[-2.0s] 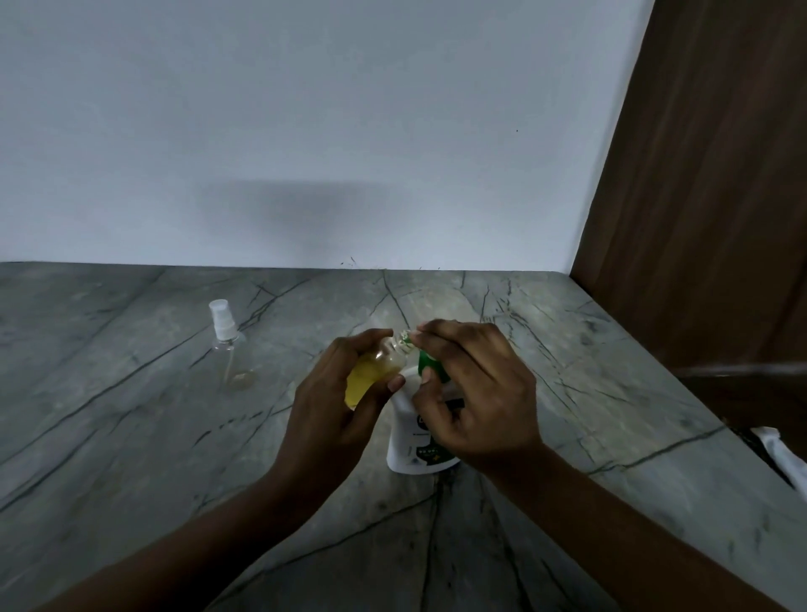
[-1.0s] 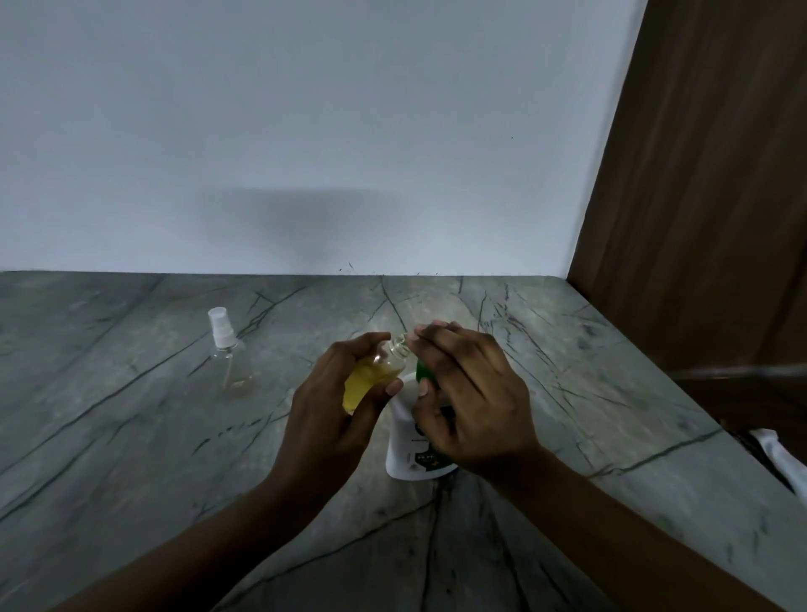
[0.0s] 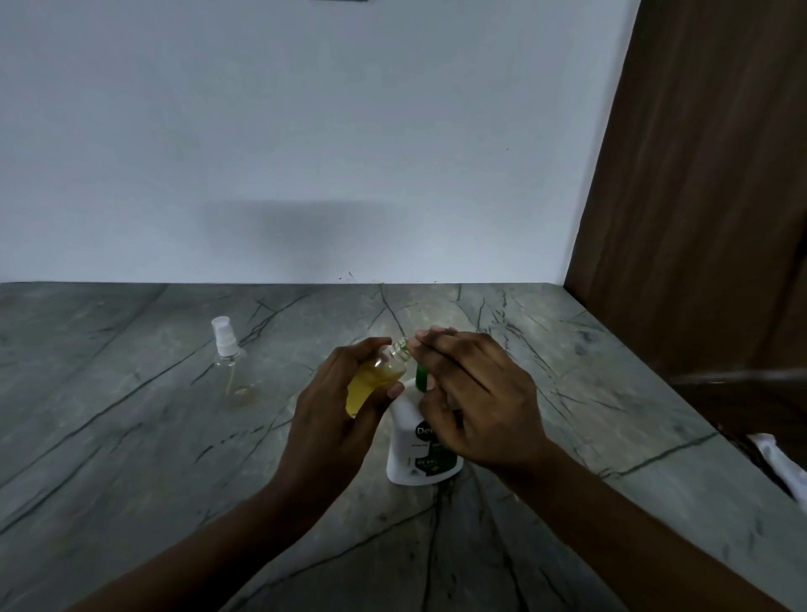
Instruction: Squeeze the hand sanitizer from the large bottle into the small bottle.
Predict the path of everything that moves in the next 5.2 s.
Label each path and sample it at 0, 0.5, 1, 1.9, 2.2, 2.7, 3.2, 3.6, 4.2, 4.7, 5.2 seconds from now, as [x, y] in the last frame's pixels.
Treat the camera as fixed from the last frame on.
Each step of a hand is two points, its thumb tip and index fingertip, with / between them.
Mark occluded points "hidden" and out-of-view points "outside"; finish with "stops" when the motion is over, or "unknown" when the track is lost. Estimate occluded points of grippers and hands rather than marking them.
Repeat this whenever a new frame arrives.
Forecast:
right hand: [438, 357]/[420, 334] [433, 372]/[419, 347] [437, 358]/[420, 335] [434, 359]/[420, 335] [432, 363]/[421, 333] [426, 372]/[417, 345] [432, 360]/[421, 332] [424, 372]/[420, 347] [432, 362]/[421, 335] stops

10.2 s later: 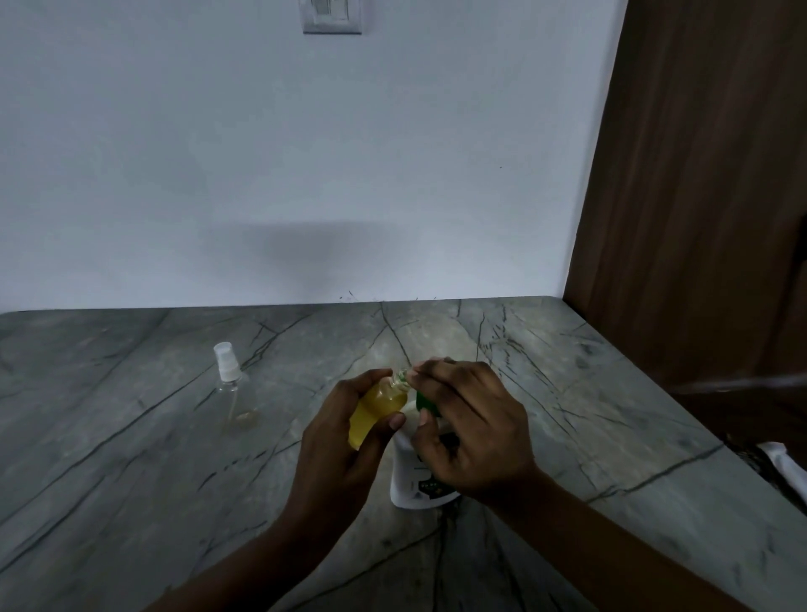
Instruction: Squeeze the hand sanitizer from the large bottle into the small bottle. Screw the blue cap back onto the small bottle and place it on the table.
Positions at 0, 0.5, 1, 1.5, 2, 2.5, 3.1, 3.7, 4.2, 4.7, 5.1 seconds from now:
small clear bottle of yellow liquid: [376, 409] [376, 404] [377, 405] [376, 408] [377, 406] [377, 410] [377, 410] [376, 412] [372, 406] [349, 409] [342, 431]
left hand: [398, 415]/[391, 375] [399, 411]/[390, 370] [400, 412]/[390, 372] [403, 412]/[390, 373] [402, 414]/[393, 372] [399, 416]/[390, 377] [400, 415]/[391, 375] [402, 413]/[391, 375] [394, 412]/[387, 376] [367, 412]/[356, 380] [358, 432]/[345, 400]
right hand: [428, 388]/[416, 369] [427, 387]/[416, 361] [431, 383]/[416, 363] [426, 390]/[415, 364] [427, 387]/[416, 359] [426, 389]/[412, 370] [430, 387]/[416, 361] [430, 387]/[416, 361] [432, 389]/[416, 361] [432, 365]/[420, 323] [426, 470]/[414, 391]

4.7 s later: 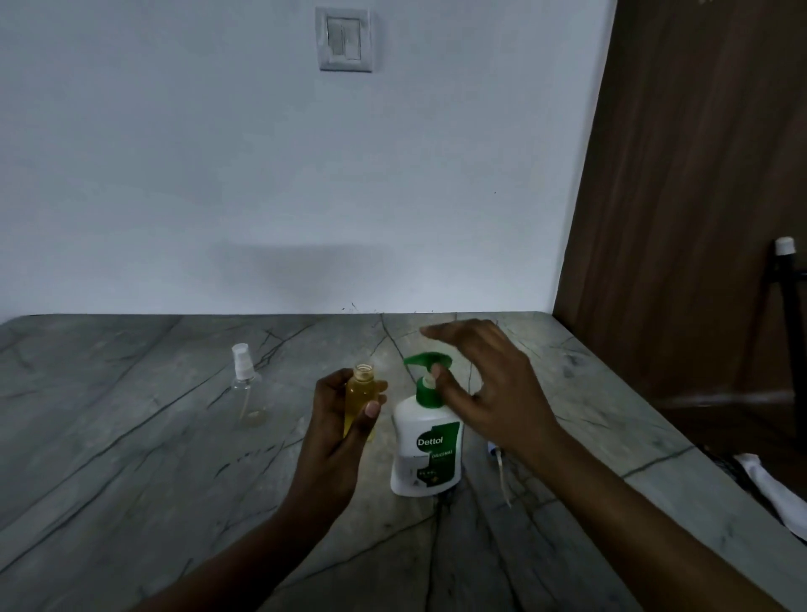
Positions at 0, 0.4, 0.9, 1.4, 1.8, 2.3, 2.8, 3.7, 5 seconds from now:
small clear bottle of yellow liquid: [361, 400] [353, 421] [363, 437] [365, 446] [366, 449] [367, 450] [365, 451] [371, 464] [370, 467]
white Dettol bottle with green pump: [427, 440] [427, 442] [429, 419] stops
blue spray cap with dip tube: [494, 449] [494, 449] [494, 449] [493, 449] [505, 349] [383, 361] [362, 403] [363, 435] [363, 436]
left hand: [377, 402]/[366, 376] [368, 421]/[356, 394] [376, 437]/[364, 411] [378, 447]/[360, 418] [382, 451]/[370, 423] [385, 451]/[372, 427] [384, 447]/[369, 422] [392, 463]/[373, 436] [393, 467]/[375, 443]
right hand: [433, 362]/[423, 327] [425, 459]/[415, 390] [426, 436]/[421, 381] [479, 445]/[502, 446] [501, 347]/[497, 342] [386, 366]/[389, 355] [371, 413]/[362, 382] [371, 439]/[358, 421] [368, 441]/[360, 418]

